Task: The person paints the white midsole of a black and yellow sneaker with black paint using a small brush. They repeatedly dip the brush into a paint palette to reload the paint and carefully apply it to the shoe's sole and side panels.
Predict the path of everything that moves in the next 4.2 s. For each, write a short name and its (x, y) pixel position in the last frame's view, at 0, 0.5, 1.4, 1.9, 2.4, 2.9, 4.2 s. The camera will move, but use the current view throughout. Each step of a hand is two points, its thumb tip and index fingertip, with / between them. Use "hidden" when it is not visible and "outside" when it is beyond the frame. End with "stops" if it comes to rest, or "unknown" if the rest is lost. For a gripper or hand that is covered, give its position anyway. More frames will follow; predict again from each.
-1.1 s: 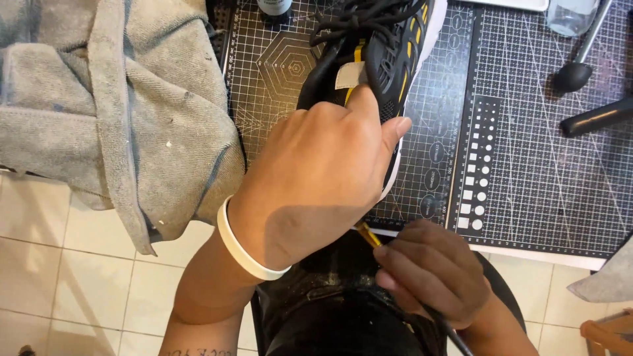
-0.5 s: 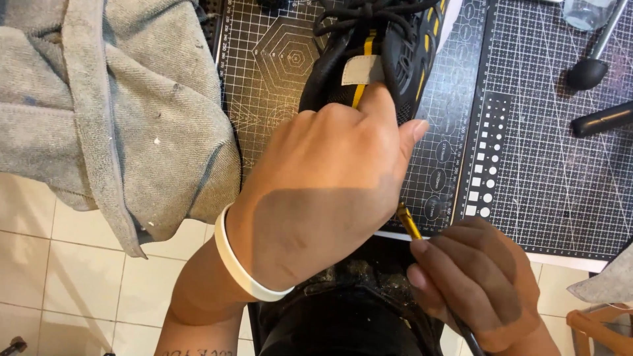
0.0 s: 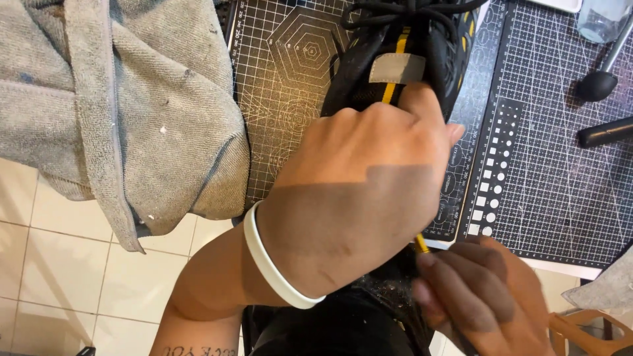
black and yellow sneaker: (404, 49) (397, 50) (400, 48) (411, 44) (420, 38) (417, 34) (437, 23)
small paintbrush with black handle and gold ferrule: (453, 309) (440, 310) (463, 305) (476, 302) (511, 284) (536, 250) (543, 250)
left hand: (460, 129)/(414, 133) (453, 126)/(410, 129) (458, 123)/(412, 129) (465, 127)/(416, 143) (470, 127)/(417, 147) (466, 130)/(411, 131) (438, 136)/(388, 133)
right hand: (410, 280)/(427, 262) (392, 284)/(411, 264) (381, 291)/(401, 270) (439, 280)/(448, 256) (454, 257)/(465, 244) (477, 226)/(471, 204) (491, 230)/(474, 219)

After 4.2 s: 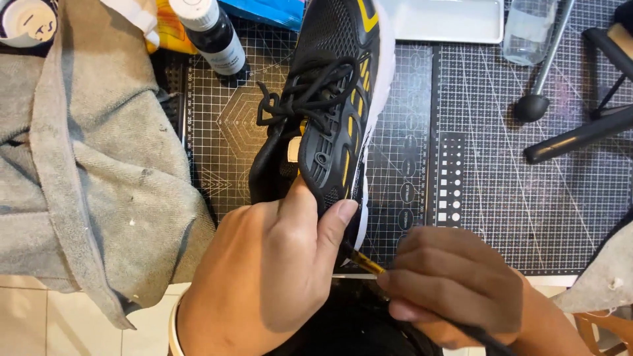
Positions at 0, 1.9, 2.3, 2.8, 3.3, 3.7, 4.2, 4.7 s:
small paintbrush with black handle and gold ferrule: (440, 314) (420, 322) (421, 335) (424, 314) outside (481, 288) outside outside
left hand: (349, 213)/(310, 212) (327, 203)/(300, 197) (331, 206)/(298, 207) (333, 203)/(296, 211) (334, 204)/(296, 212) (333, 204)/(294, 213) (330, 206)/(289, 219) (315, 210)/(271, 231)
right hand: (393, 302)/(390, 284) (397, 301)/(385, 294) (397, 295)/(388, 306) (388, 294)/(395, 311) (435, 332)/(464, 322) (431, 259)/(424, 272) outside outside

